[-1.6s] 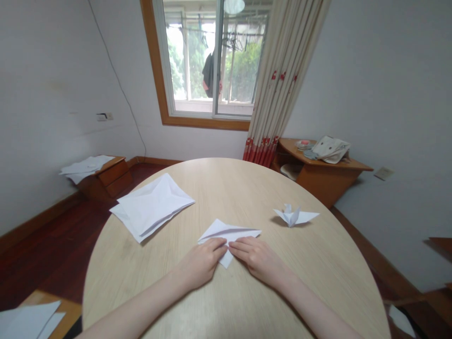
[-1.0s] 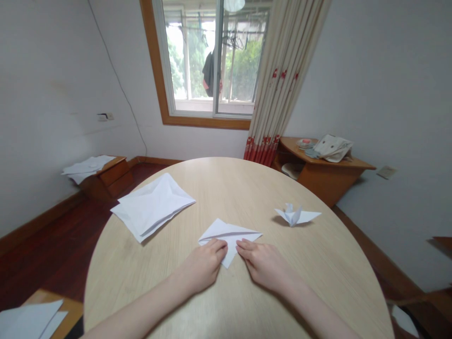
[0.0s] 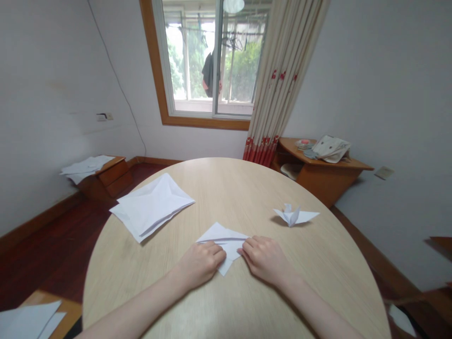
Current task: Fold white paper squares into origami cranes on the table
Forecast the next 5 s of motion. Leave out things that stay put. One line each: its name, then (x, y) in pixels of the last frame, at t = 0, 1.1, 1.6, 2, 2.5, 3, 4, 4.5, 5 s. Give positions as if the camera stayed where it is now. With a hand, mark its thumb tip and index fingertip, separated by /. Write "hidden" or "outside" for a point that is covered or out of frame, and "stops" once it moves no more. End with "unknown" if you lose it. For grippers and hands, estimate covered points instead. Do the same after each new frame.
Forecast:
left hand: (220, 258)/(221, 262) (220, 254)/(230, 240) (224, 257)/(229, 239) (226, 258)/(230, 240) (226, 262)/(230, 248) (228, 254)/(229, 254) (227, 252)/(225, 250) (224, 252)/(226, 249) (222, 252)/(227, 251)
right hand: (242, 248)/(247, 255) (245, 256)/(227, 235) (235, 253)/(227, 235) (235, 253)/(229, 233) (232, 260)/(228, 236) (233, 253)/(227, 238) (233, 249)/(225, 234) (239, 247)/(225, 234) (244, 246)/(226, 234)

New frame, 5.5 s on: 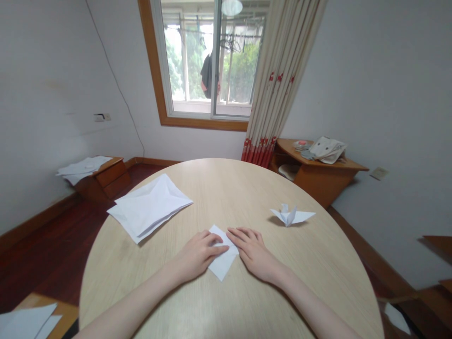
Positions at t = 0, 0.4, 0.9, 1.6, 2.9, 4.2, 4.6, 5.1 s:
left hand: (219, 253)/(231, 249) (222, 258)/(230, 251) (225, 256)/(228, 251) (221, 250)/(225, 245) (216, 245)/(218, 247) (222, 254)/(223, 258) (220, 252)/(223, 251) (221, 254)/(225, 255)

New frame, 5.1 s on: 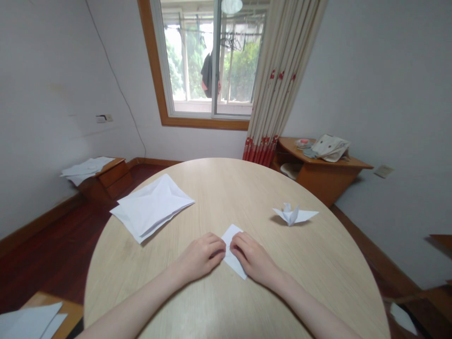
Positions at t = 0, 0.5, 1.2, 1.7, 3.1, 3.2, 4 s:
partly folded white origami paper: (232, 250) (232, 250) (233, 252) (234, 251) (235, 243) (235, 243) (228, 236)
left hand: (224, 253)/(228, 255) (226, 253)/(226, 254) (222, 255)/(227, 255) (221, 256)/(226, 255) (213, 247)/(221, 250) (213, 248)/(221, 250) (224, 244)/(223, 235)
right hand: (234, 247)/(232, 253) (232, 248)/(233, 251) (235, 250)/(233, 251) (237, 250)/(224, 250) (232, 260)/(226, 254) (232, 259)/(227, 255) (239, 244)/(229, 243)

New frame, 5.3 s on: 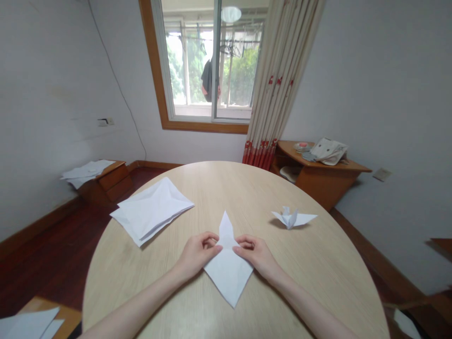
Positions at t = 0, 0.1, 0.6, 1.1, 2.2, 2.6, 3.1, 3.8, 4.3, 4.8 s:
left hand: (223, 247)/(220, 242) (222, 249)/(220, 242) (218, 250)/(221, 235) (221, 253)/(227, 255) (225, 296)/(228, 248) (226, 292)/(229, 248) (226, 277)/(226, 248) (217, 249)/(226, 240) (213, 244)/(219, 236) (217, 252)/(228, 250)
right hand: (231, 248)/(234, 246) (232, 247)/(233, 246) (237, 246)/(234, 243) (235, 248)/(227, 251) (239, 305)/(227, 242) (237, 294)/(226, 244) (234, 280)/(225, 246) (238, 249)/(231, 228) (241, 242)/(234, 227) (242, 245)/(230, 239)

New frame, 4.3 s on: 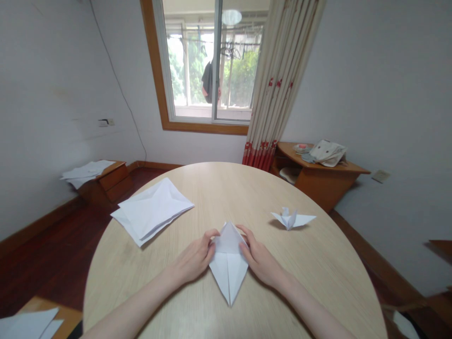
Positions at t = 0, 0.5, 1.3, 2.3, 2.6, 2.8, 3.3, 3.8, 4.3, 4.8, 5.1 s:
partly folded white origami paper: (229, 261) (230, 259) (229, 258) (228, 253) (228, 253) (229, 254) (225, 254) (226, 253) (226, 252) (230, 250) (229, 249)
left hand: (213, 244)/(218, 237) (217, 252)/(228, 250) (221, 257)/(229, 255) (219, 251)/(218, 257) (220, 252)/(219, 258) (220, 253)/(219, 258) (217, 249)/(217, 253) (216, 252)/(223, 247) (217, 255)/(227, 242) (221, 253)/(227, 249) (223, 263)/(219, 262)
right hand: (241, 242)/(234, 227) (241, 245)/(229, 240) (236, 252)/(226, 253) (240, 247)/(234, 256) (238, 249)/(234, 256) (238, 250)/(234, 257) (232, 270)/(237, 267) (236, 263)/(238, 268) (236, 262)/(238, 270) (236, 260)/(236, 267) (235, 259)/(233, 264)

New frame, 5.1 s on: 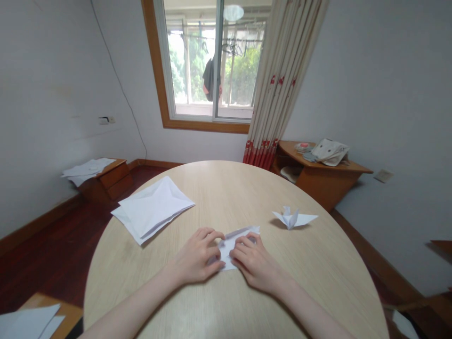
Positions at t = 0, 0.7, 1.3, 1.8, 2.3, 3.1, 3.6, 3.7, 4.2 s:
left hand: (224, 262)/(219, 261) (224, 266)/(220, 256) (215, 251)/(219, 250) (208, 244)/(216, 247) (218, 255)/(223, 258) (221, 253)/(220, 259) (219, 246)/(229, 232) stops
right hand: (236, 258)/(233, 263) (238, 260)/(231, 261) (240, 255)/(231, 259) (235, 259)/(225, 255) (236, 258)/(232, 263) (245, 253)/(241, 259) (242, 249)/(233, 235) (242, 249)/(233, 228) (240, 250)/(228, 232)

